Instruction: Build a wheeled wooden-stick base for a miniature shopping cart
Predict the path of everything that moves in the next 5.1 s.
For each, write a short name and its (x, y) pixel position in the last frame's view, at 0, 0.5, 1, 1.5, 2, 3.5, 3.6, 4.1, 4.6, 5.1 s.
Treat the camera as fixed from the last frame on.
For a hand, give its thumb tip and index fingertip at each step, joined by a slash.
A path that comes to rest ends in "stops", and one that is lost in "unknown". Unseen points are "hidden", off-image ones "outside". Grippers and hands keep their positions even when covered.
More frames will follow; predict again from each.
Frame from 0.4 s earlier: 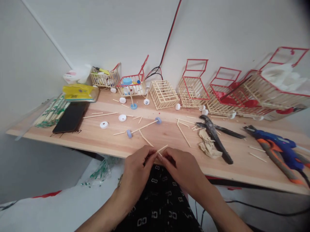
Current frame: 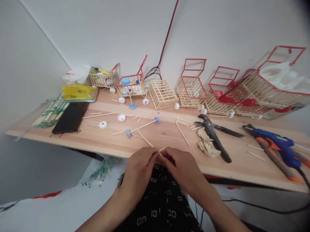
short wooden stick: (162, 150) (162, 148) (162, 148) (162, 148) (161, 149) (153, 143) (153, 143) (155, 141) (154, 141) (155, 139)
left hand: (157, 154)/(161, 153) (156, 153)/(162, 152) (137, 148)/(148, 138) (137, 148)/(146, 139) (138, 148)/(145, 139) (143, 149)/(152, 142) (144, 149)/(152, 142) (142, 150)/(153, 143) stops
right hand: (160, 156)/(159, 159) (161, 156)/(161, 160) (161, 157)/(160, 161) (161, 156)/(162, 160) (165, 146)/(165, 147) (155, 140)/(154, 142) (155, 141)/(154, 142) (159, 138)/(156, 139) (158, 139)/(155, 140) (180, 122)/(177, 124)

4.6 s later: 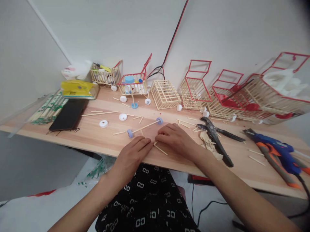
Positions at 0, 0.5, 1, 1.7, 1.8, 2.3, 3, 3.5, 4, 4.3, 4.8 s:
short wooden stick: (156, 142) (158, 140) (158, 140) (158, 139) (164, 131) (171, 128) stops
blue hot glue gun: (276, 144) (276, 144) (276, 144) (276, 144) (276, 144) (276, 144) (276, 144) (284, 146) outside (215, 130) (177, 140)
right hand: (161, 140)/(157, 141) (184, 124)/(181, 126) (223, 126)/(223, 133) (163, 135)/(163, 136) (169, 130)/(169, 132) (193, 118)/(191, 123) (265, 135)/(270, 131) (276, 150)/(289, 164) (304, 140)/(292, 144) (216, 142)/(205, 143) (182, 149)/(179, 153)

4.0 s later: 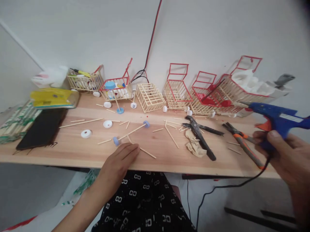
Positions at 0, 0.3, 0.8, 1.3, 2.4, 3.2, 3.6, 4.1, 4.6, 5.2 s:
blue hot glue gun: (274, 117) (193, 130) (160, 143) (160, 142) (160, 142) stops
right hand: (265, 130)/(258, 134) (197, 141)/(190, 142) (168, 151)/(167, 155) (169, 150)/(170, 156) (167, 151)/(164, 149) (166, 151)/(164, 149) (166, 150)/(162, 147) (166, 151)/(163, 149) (167, 150)/(165, 151) (167, 151)/(167, 151)

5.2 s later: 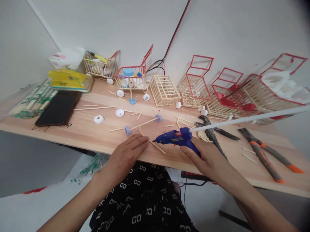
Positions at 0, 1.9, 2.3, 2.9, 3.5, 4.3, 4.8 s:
short wooden stick: (170, 126) (170, 126) (170, 126) (169, 125) (156, 138) (155, 140) (154, 141)
blue hot glue gun: (178, 137) hidden hidden (276, 152) stops

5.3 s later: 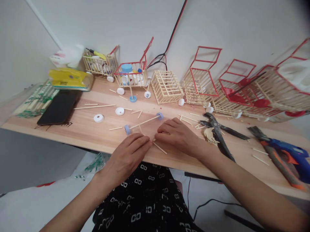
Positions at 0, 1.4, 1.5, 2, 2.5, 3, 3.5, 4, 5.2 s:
left hand: (144, 152)/(156, 143) (153, 146)/(156, 144) (153, 145)/(156, 144) (153, 145)/(155, 149) (152, 143)/(152, 152) (148, 143)/(150, 142) (153, 145)/(156, 143) (153, 145)/(159, 142) (152, 144)/(156, 144)
right hand: (161, 137)/(158, 139) (163, 152)/(168, 156) (164, 152)/(168, 157) stops

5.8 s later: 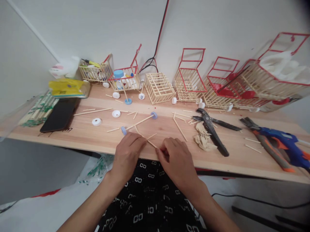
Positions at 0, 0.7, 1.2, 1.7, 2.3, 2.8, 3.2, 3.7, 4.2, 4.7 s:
left hand: (145, 142)/(148, 142) (144, 141)/(148, 141) (144, 142)/(148, 140) (140, 142)/(144, 138) (142, 146)/(149, 141) (141, 146)/(146, 141) (137, 145)/(140, 136) (123, 137)/(121, 124) (124, 129)/(128, 124) (122, 127)/(126, 122)
right hand: (160, 149)/(163, 154) (160, 147)/(162, 152) (152, 134)/(150, 136) (153, 136)/(152, 137) (153, 137)/(153, 138) (151, 136)/(152, 136) (151, 137)/(151, 137) (158, 123)/(153, 120) (158, 119)/(152, 112) (154, 118)/(150, 114)

